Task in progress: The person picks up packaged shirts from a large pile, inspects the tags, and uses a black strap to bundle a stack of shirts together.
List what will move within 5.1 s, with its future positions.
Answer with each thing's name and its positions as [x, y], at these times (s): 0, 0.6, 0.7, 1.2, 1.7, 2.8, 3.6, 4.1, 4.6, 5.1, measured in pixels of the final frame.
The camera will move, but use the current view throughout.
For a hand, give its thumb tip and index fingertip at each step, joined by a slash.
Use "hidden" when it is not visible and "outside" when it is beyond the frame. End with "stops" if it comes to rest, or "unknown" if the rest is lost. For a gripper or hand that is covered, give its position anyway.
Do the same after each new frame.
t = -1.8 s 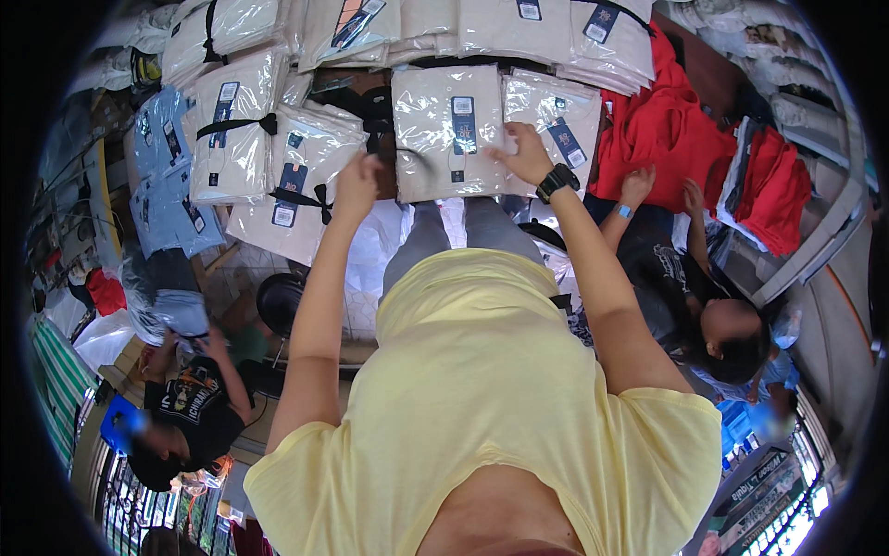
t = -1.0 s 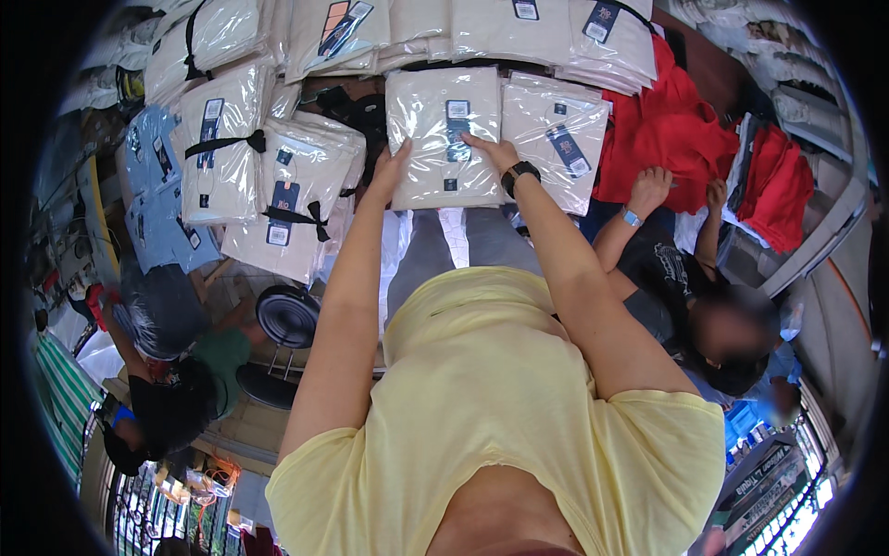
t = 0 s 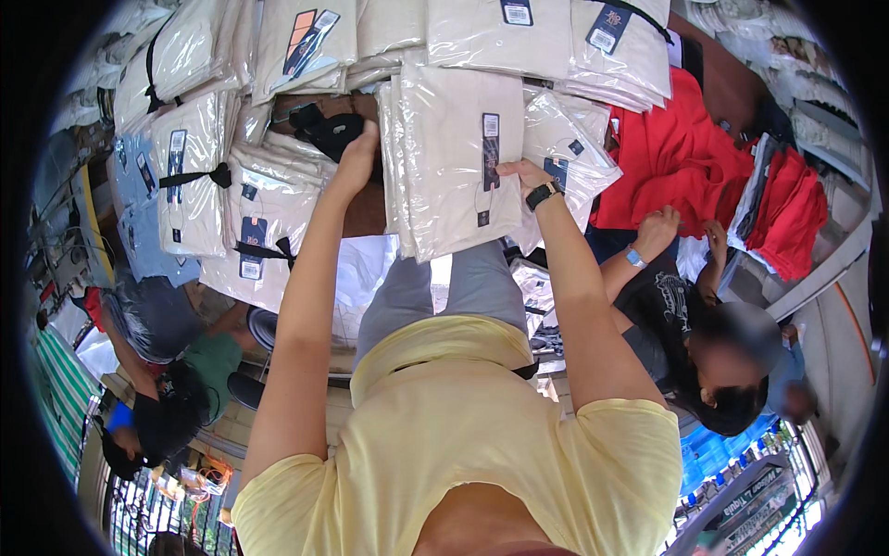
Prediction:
stack of packaged cream shirts: [456, 160] [388, 232] [384, 244] [399, 251] [395, 254] [395, 246] [369, 252] [370, 253] [412, 197] [429, 175]
stack of packaged cream shirts: [567, 156] [567, 156] [567, 156] [538, 167] [546, 158] stops
black strap: hidden hidden hidden hidden hidden [468, 187] [464, 169] [462, 192] [486, 215] [473, 197]
left hand: [376, 127]/[391, 131] [344, 250]/[365, 229] [337, 252]/[361, 227] [355, 214]/[376, 196] [352, 212]/[374, 195] [359, 210]/[384, 197] [340, 213]/[367, 201] [341, 209]/[370, 198] [351, 191]/[383, 192] [406, 172]/[393, 145]
right hand: [497, 171]/[488, 164] [404, 277]/[418, 208] [408, 279]/[408, 226] [551, 199]/[594, 189] [585, 156]/[597, 154] [458, 194]/[465, 187] [497, 177]/[504, 180] [480, 193]/[481, 196] [500, 180]/[471, 195] [490, 181]/[486, 185]

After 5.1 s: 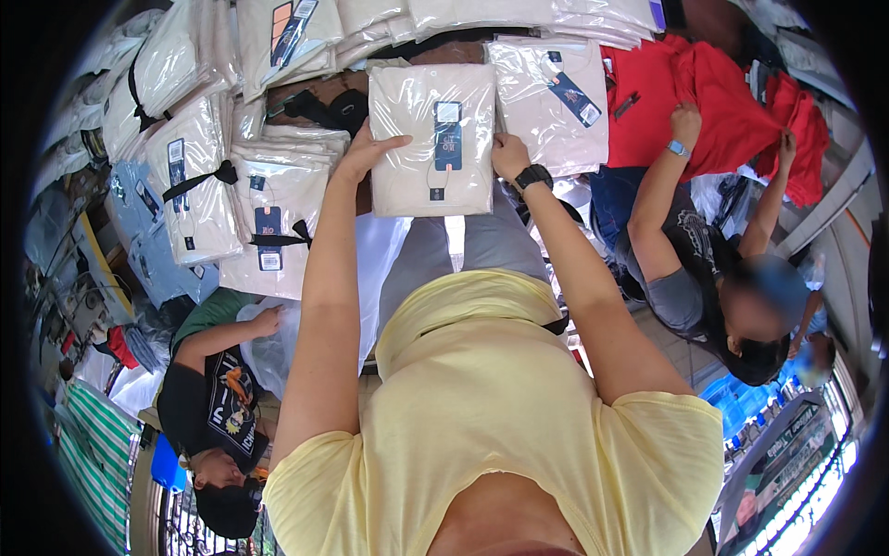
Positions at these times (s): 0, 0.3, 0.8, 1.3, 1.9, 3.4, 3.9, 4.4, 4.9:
black strap: [480, 152] [470, 144] [455, 131] [440, 125] [523, 144] [421, 127] [419, 124] [422, 123] [427, 126]
left hand: [409, 140]/[391, 119] [422, 133]/[393, 108] [366, 118]/[373, 129] [367, 126]/[364, 123] [381, 111]/[372, 103] [391, 130]/[385, 123] [377, 121]/[374, 121] [390, 118]/[384, 118] [401, 132]/[397, 129]
right hand: [494, 135]/[491, 141] [500, 143]/[495, 140] [461, 135]/[455, 132] [437, 133]/[426, 123] [545, 130]/[544, 122] [391, 111]/[389, 102] [382, 107]/[384, 99] [394, 116]/[387, 101] [396, 108]/[397, 99]

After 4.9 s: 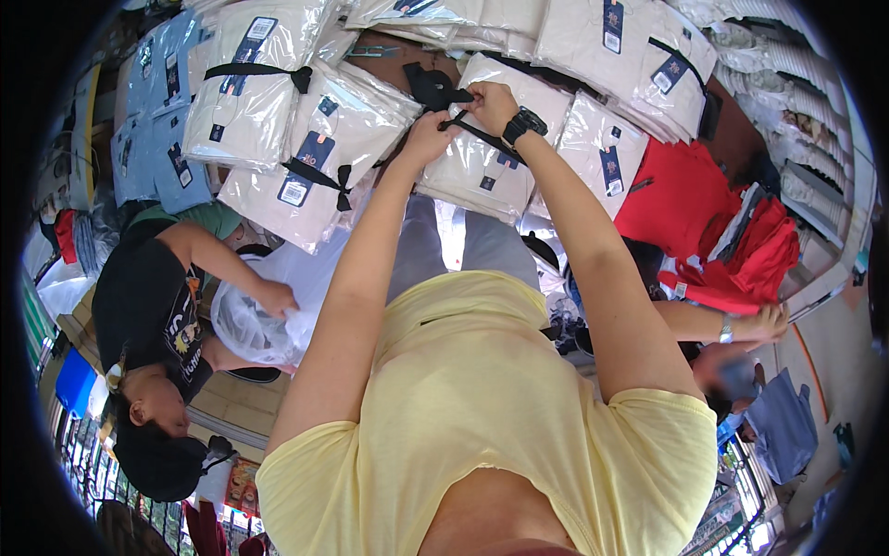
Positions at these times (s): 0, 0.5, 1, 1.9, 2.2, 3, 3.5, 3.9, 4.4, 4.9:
black strap: [482, 135] [484, 146] [477, 145] [455, 133] [459, 138] [478, 144] [482, 144] [476, 140] [455, 133] [455, 132]
left hand: [457, 129]/[452, 125] [435, 132]/[432, 133] [430, 135]/[426, 134] [436, 135]/[430, 132] [430, 129]/[422, 127] [434, 132]/[432, 129] [435, 129]/[432, 126] [436, 133]/[434, 130] [439, 126]/[430, 129] [436, 125]/[427, 127]
right hand: [464, 106]/[468, 99] [469, 104]/[478, 94] [463, 104]/[475, 109] [450, 113]/[458, 111] [463, 112]/[469, 113] [526, 149]/[527, 136] [531, 166]/[528, 156] [519, 137]/[520, 126] [455, 126]/[468, 125] [468, 127]/[475, 126]

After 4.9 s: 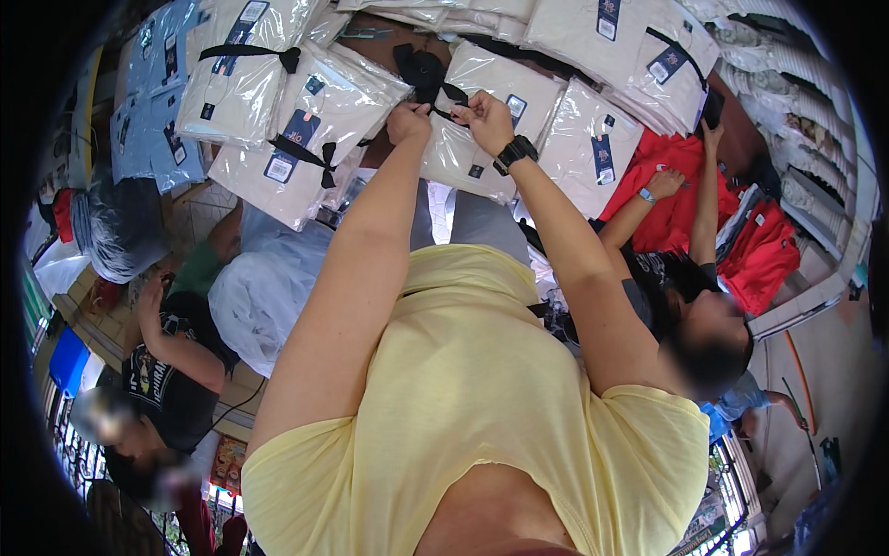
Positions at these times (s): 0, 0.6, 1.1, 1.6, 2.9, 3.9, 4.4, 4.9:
black strap: [446, 114] [449, 116] [449, 119] [472, 123] [510, 139] [445, 108] [449, 112] [443, 107]
left hand: [428, 107]/[418, 109] [427, 107]/[418, 110] [426, 107]/[418, 110] [426, 96]/[431, 97] [430, 100]/[429, 83] [439, 101]/[434, 98] [436, 108]/[438, 108] [417, 116]/[416, 113]
right hand: [458, 110]/[465, 109] [463, 116]/[474, 116] [465, 122]/[477, 121] [458, 86]/[469, 89] [441, 101]/[440, 95] [448, 104]/[452, 93] [444, 114]/[445, 109] [455, 110]/[457, 106]

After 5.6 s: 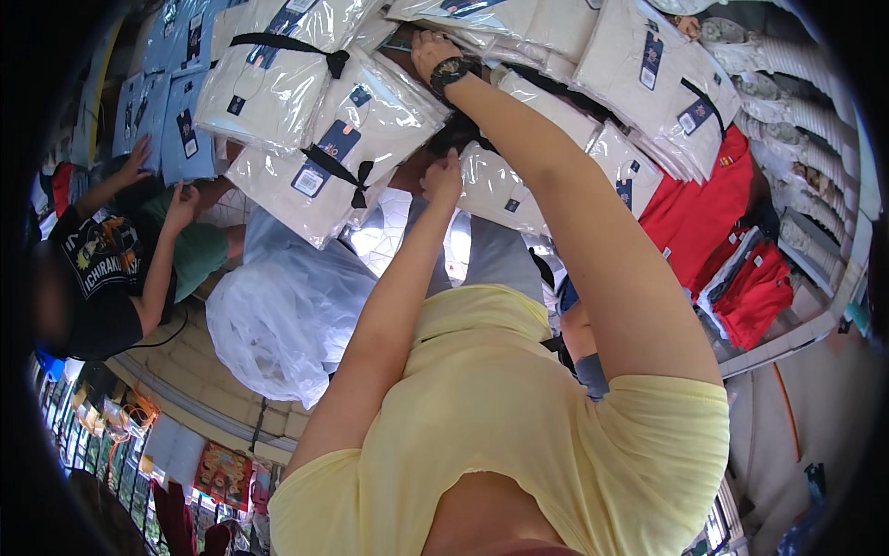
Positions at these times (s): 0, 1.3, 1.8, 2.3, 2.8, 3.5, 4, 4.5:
black strap: [483, 142] [508, 159] stops
small green thread snips: [401, 46] [489, 107] [468, 121] stops
left hand: [456, 153]/[452, 159] [469, 135]/[459, 118] [472, 139]/[463, 117] [474, 137]/[462, 116] stops
right hand: [418, 51]/[420, 37] [486, 104]/[486, 106] [469, 128]/[480, 125] [458, 131]/[474, 127] [463, 130]/[480, 125] [460, 131]/[477, 129] [463, 128]/[473, 128] [461, 132]/[481, 130]

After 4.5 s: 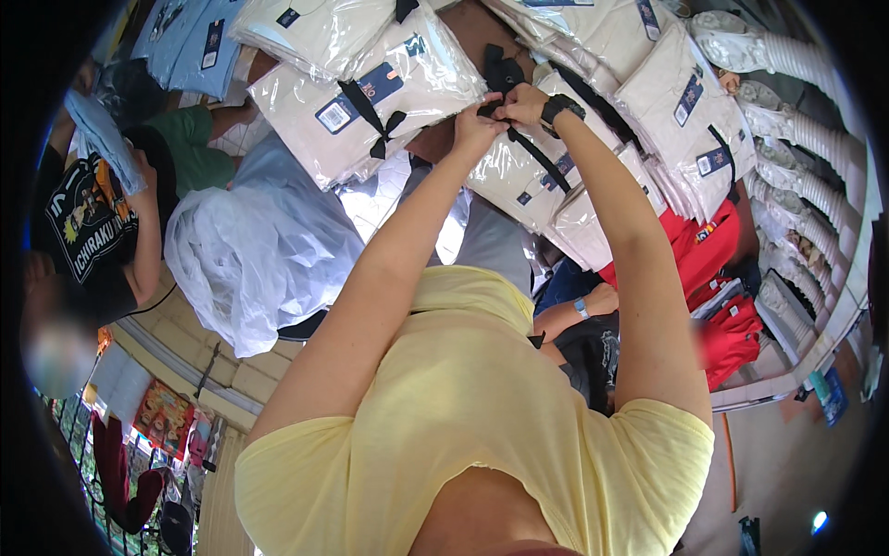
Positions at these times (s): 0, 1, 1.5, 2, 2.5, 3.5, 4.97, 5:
stack of packaged cream shirts: [531, 160] [534, 150] [489, 188] [480, 288] [486, 303] [503, 306] stops
stack of packaged cream shirts: [597, 215] [597, 215] [597, 215] [597, 215] [597, 215] [594, 195] [586, 200] [584, 199]
black strap: [532, 149] [532, 156] [500, 208] [479, 306] [479, 313] [500, 316] stops
small green thread snips: [499, 108] [480, 38] stops
left hand: [507, 128]/[499, 98] [507, 165]/[484, 136] [456, 206]/[443, 182] [446, 305]/[452, 276] [456, 312]/[472, 280] [556, 193]/[553, 166] [575, 194]/[595, 163] [576, 195]/[595, 163]
right hand: [494, 114]/[512, 118] [525, 198]/[540, 214] [496, 219]/[503, 218] [475, 315]/[493, 299] [478, 322]/[496, 327] [608, 223]/[630, 234] [584, 228]/[597, 213] [581, 226]/[593, 212]

